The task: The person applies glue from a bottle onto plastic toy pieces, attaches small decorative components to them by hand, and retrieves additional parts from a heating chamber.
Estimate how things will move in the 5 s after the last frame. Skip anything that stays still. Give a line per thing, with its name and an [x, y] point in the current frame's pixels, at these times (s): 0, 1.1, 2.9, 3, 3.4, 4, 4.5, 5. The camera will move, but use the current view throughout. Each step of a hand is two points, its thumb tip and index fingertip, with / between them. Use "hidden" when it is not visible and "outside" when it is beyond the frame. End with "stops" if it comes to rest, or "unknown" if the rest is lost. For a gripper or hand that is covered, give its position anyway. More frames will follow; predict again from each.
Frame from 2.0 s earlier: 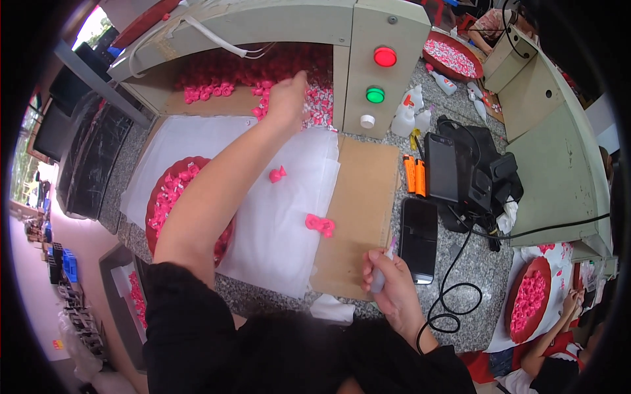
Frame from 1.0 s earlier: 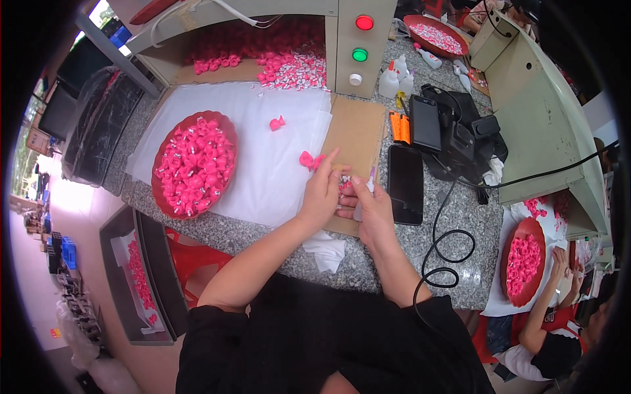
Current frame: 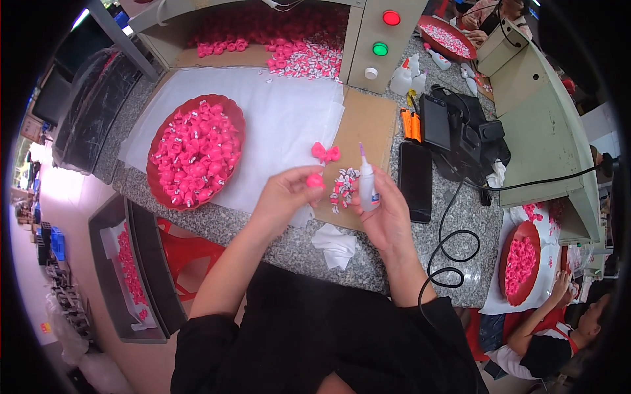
small glue bottle with purple nozzle: [368, 187] [366, 210] hidden [369, 211] [369, 210] [366, 210] [365, 210] [379, 192]
pink plastic toy piece: [314, 181] [314, 194] stops
left hand: [320, 189]/[322, 171] [322, 205]/[318, 192] [320, 208]/[317, 194] [319, 208]/[317, 194] [311, 203]/[317, 191] stops
right hand: [381, 177]/[367, 168] [359, 213]/[366, 203] unknown

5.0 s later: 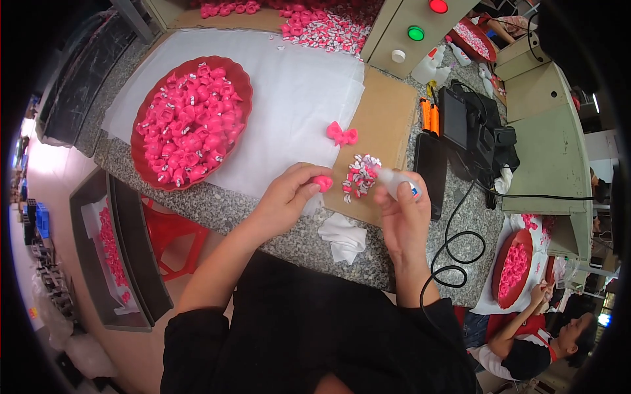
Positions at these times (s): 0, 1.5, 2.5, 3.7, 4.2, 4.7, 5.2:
small glue bottle with purple nozzle: [397, 184] [364, 214] [358, 213] [373, 216] [379, 202] [377, 200] [389, 192]
pink plastic toy piece: [322, 183] [325, 208] [327, 213] [302, 196] hidden hidden hidden
pink plastic toy piece: [335, 132] [335, 132] [335, 132] [335, 132] [335, 132] [316, 136] [318, 181]
left hand: [320, 188]/[331, 176] [326, 210]/[328, 200] [334, 222]/[346, 206] [296, 200]/[315, 193] [271, 122]/[258, 100] [329, 145]/[319, 128] [323, 195]/[323, 179]
right hand: [402, 186]/[398, 179] [341, 212]/[342, 212] [341, 215]/[335, 211] [370, 190]/[354, 201] [386, 187]/[372, 184] [393, 186]/[377, 178] [394, 193]/[391, 182]

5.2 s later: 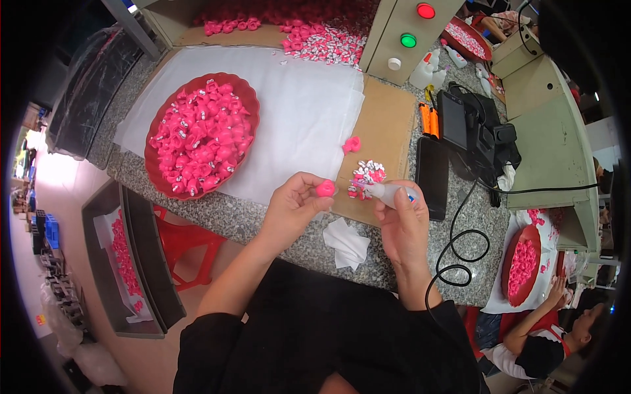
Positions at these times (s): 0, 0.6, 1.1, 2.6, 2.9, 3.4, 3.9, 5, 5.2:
small glue bottle with purple nozzle: [392, 195] [378, 214] [374, 215] [378, 211] [381, 210] [377, 210] [377, 210] [394, 189] [390, 200]
left hand: [331, 201]/[330, 186] [326, 201]/[320, 187] [326, 200]/[320, 189] [319, 198]/[324, 186] stops
right hand: [398, 195]/[394, 186] [364, 217]/[377, 206] [360, 218]/[374, 205] [365, 213]/[378, 203] [367, 214]/[380, 204] [364, 212]/[377, 201] [364, 212]/[377, 201] [392, 191]/[394, 186] [385, 201]/[389, 195]

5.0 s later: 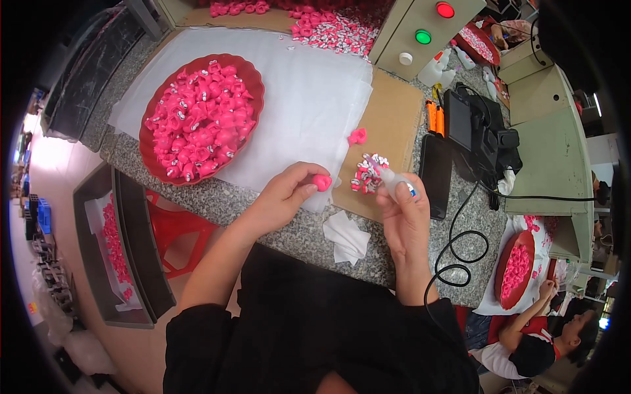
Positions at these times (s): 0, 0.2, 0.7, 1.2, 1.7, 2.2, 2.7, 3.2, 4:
small glue bottle with purple nozzle: [398, 184] [393, 195] [383, 203] [384, 201] [408, 191] [402, 206] [392, 186] [395, 204] [380, 208]
pink plastic toy piece: [321, 182] [323, 180] [322, 182] [321, 181] [311, 178] [323, 193] [330, 198] [338, 203] [338, 207]
tiny white decorative part: hidden hidden hidden hidden hidden hidden hidden [363, 200] [348, 209]
left hand: [316, 189]/[326, 179] [319, 189]/[327, 176] [316, 188]/[326, 176] [317, 189]/[325, 176] [320, 190]/[312, 181] [326, 204]/[320, 197] [330, 206]/[324, 202] [340, 212]/[342, 197] [340, 212]/[341, 201]
right hand: [396, 186]/[398, 181] [389, 196]/[392, 190] [370, 203]/[380, 198] [373, 203]/[379, 198] [411, 192]/[405, 179] [386, 199]/[390, 195] [379, 185]/[384, 179] [368, 205]/[368, 198] [353, 208]/[352, 204]

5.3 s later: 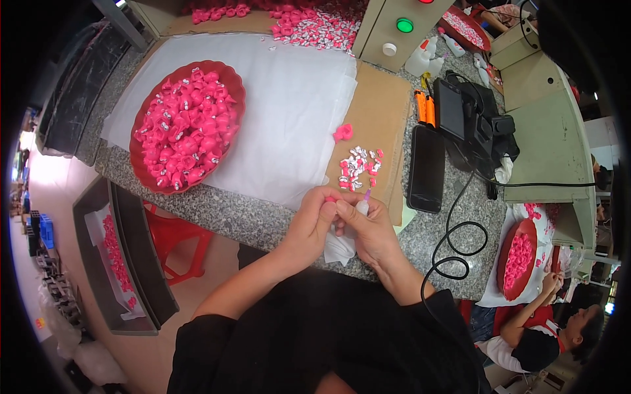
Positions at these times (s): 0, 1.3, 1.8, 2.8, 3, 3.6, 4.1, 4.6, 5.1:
small glue bottle with purple nozzle: [361, 210] [362, 213] [359, 212] [398, 186] [399, 185] [383, 187] [370, 207] stops
pink plastic toy piece: [343, 133] [343, 133] [343, 133] [344, 129] [340, 131] [320, 186] [312, 184] stops
left hand: [334, 203]/[343, 204] [325, 203]/[341, 205] [321, 202]/[335, 201] [351, 140]/[341, 129] [350, 142]/[342, 137] [331, 199]/[329, 182] [321, 193]/[316, 179] stops
right hand: [343, 204]/[332, 200] [348, 197]/[343, 206] [343, 197]/[341, 207] [411, 180]/[396, 162] [415, 178]/[402, 163] [398, 187]/[385, 174] [358, 211]/[372, 198] stops

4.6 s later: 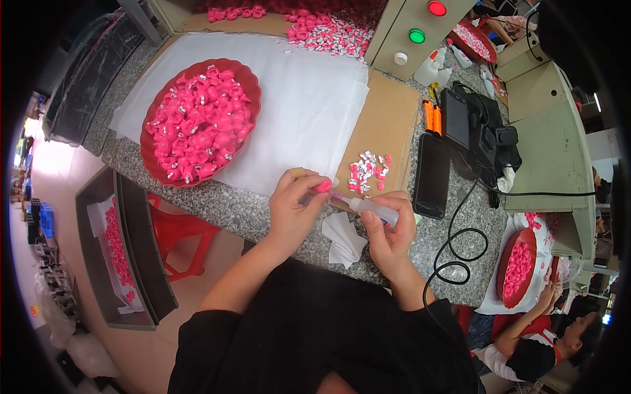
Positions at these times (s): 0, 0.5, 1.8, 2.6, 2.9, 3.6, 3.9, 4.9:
small glue bottle with purple nozzle: [377, 211] [378, 210] [384, 204] [382, 205] [383, 204] [394, 202] [400, 192] [391, 200]
pink plastic toy piece: [322, 185] [323, 186] [326, 191] [327, 192] [327, 192] [325, 190] [323, 190] [332, 204]
left hand: [329, 195]/[326, 181] [328, 195]/[326, 182] [324, 198]/[336, 182] [324, 199]/[336, 183] [324, 198]/[337, 183] [325, 197]/[335, 181] [328, 203]/[326, 190] [339, 215]/[333, 192]
right hand: [365, 214]/[379, 202] [367, 213]/[379, 202] [374, 205]/[383, 197] [372, 206]/[382, 198] [373, 206]/[383, 197] [385, 201]/[391, 193] [397, 197]/[401, 179] [365, 201]/[365, 199]

